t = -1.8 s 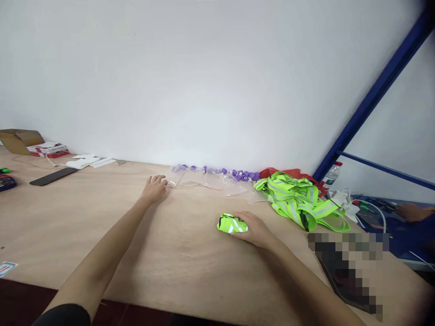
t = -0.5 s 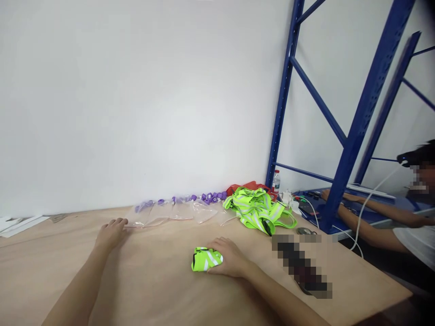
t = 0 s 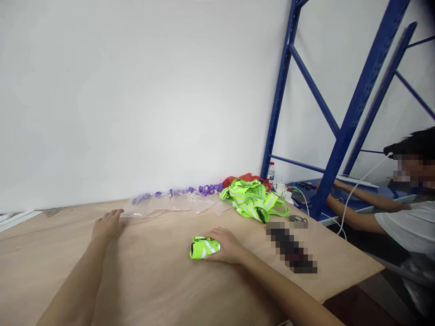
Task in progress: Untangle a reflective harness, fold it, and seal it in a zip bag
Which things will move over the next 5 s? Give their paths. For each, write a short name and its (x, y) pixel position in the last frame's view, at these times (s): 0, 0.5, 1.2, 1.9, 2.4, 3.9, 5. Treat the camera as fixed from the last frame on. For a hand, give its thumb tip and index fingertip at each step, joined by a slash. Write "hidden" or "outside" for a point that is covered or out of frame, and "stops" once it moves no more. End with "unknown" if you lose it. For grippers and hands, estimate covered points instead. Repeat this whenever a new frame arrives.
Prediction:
folded neon reflective harness: (205, 247) (204, 248) (203, 293) (209, 306) outside (243, 297) (243, 271)
clear zip bag: (134, 208) (128, 207) (180, 252) (202, 254) (209, 274) (207, 257) (203, 280)
left hand: (120, 220)/(124, 214) (123, 217)/(125, 216) (181, 258)/(181, 258) (195, 244)/(194, 244) outside/(219, 231) (213, 275)/(221, 221) (227, 296)/(232, 247)
right hand: (206, 262)/(203, 240) (206, 261)/(202, 239) (209, 316)/(199, 275) outside/(202, 287) outside/(211, 323) outside/(238, 272) (247, 283)/(239, 256)

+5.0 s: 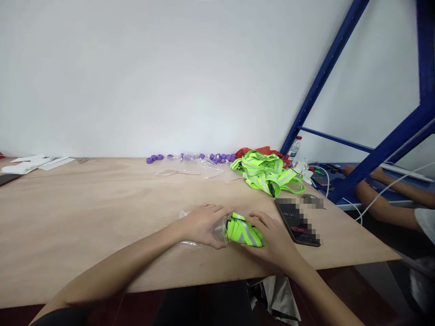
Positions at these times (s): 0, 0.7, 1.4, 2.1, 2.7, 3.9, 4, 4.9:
folded neon reflective harness: (244, 232) (233, 237) (239, 238) (237, 234) (226, 235) (197, 228) (197, 226) (192, 226)
left hand: (225, 247)/(237, 210) (228, 256)/(239, 217) (228, 253)/(238, 219) (235, 259)/(243, 215) (231, 258)/(233, 220) (233, 260)/(236, 218) (232, 263)/(237, 218) (227, 260)/(231, 223)
right hand: (246, 241)/(242, 219) (232, 245)/(228, 223) (248, 250)/(244, 223) (241, 241)/(238, 218) (228, 241)/(227, 223) (226, 242)/(217, 231) (224, 243)/(217, 228) (233, 255)/(219, 260)

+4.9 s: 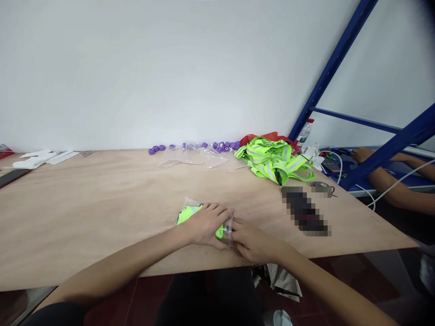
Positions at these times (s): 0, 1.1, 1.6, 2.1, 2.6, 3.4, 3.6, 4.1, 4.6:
folded neon reflective harness: (196, 216) (200, 216) (210, 226) (209, 225) (218, 198) (231, 188) (222, 185) (212, 152) (221, 155)
clear zip bag: (201, 219) (204, 221) (211, 227) (209, 222) (219, 195) (231, 184) (223, 180) (212, 149) (217, 155)
left hand: (231, 249)/(235, 213) (234, 241)/(236, 219) (225, 217)/(225, 200) (230, 192)/(227, 203) (228, 169)/(231, 175) (243, 150)/(246, 159) (236, 145)/(239, 151) (203, 120)/(209, 131) (217, 129)/(219, 133)
right hand: (237, 243)/(223, 248) (244, 239)/(226, 235) (243, 238)/(229, 236) (239, 219)/(231, 207) (240, 193)/(230, 194) (252, 174)/(242, 167) (240, 173)/(230, 165) (229, 132)/(233, 125) (228, 129)/(230, 133)

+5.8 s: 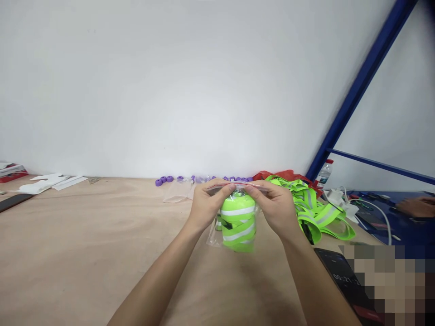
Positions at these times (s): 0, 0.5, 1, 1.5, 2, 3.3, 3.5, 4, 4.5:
folded neon reflective harness: (239, 222) (239, 227) (228, 229) (229, 230) (229, 231) (229, 234) (229, 234) (232, 232) (234, 233)
clear zip bag: (234, 218) (234, 223) (225, 226) (226, 227) (226, 228) (226, 231) (226, 231) (228, 229) (230, 231)
left hand: (236, 185)/(236, 187) (236, 185)/(237, 191) (233, 198)/(232, 200) (231, 200)/(231, 201) (231, 201)/(230, 204) (231, 202)/(228, 206) (231, 201)/(228, 206) (232, 213)/(234, 207) (234, 219)/(237, 209)
right hand: (243, 185)/(240, 187) (246, 187)/(242, 192) (232, 200)/(232, 203) (231, 201)/(232, 206) (230, 202)/(232, 206) (230, 203)/(231, 207) (229, 203)/(230, 207) (234, 201)/(235, 206) (233, 203)/(234, 207)

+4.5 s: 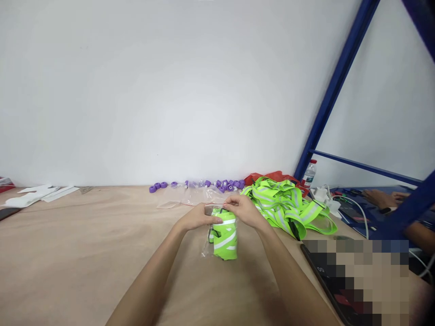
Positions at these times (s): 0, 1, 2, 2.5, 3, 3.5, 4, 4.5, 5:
folded neon reflective harness: (224, 235) (225, 237) (212, 243) (197, 251) (146, 237) (142, 229) (140, 208) (147, 199) (146, 197)
clear zip bag: (221, 233) (221, 235) (208, 241) (194, 248) (144, 240) (140, 231) (139, 209) (147, 199) (146, 198)
left hand: (224, 221)/(227, 211) (223, 223)/(228, 212) (216, 229)/(217, 220) (200, 236)/(207, 217) (124, 261)/(135, 241) (124, 247)/(134, 232) (131, 220)/(133, 218) (148, 207)/(140, 199) (151, 206)/(141, 198)
right hand: (223, 205)/(224, 209) (224, 206)/(224, 211) (215, 210)/(215, 213) (203, 220)/(201, 214) (213, 203)/(211, 200) (221, 200)/(221, 202) (207, 221)/(219, 229) (205, 224)/(218, 230) (205, 223)/(218, 230)

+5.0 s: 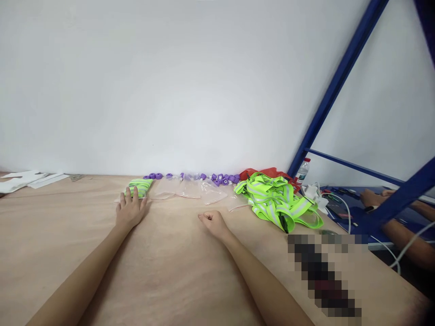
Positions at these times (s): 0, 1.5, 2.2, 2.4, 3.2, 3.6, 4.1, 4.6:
tangled neon reflective harness: hidden (272, 201) (267, 141) (264, 106) (205, 216) (202, 246) (198, 261) (205, 255)
right hand: (199, 215)/(211, 221) (285, 201)/(281, 197) unknown

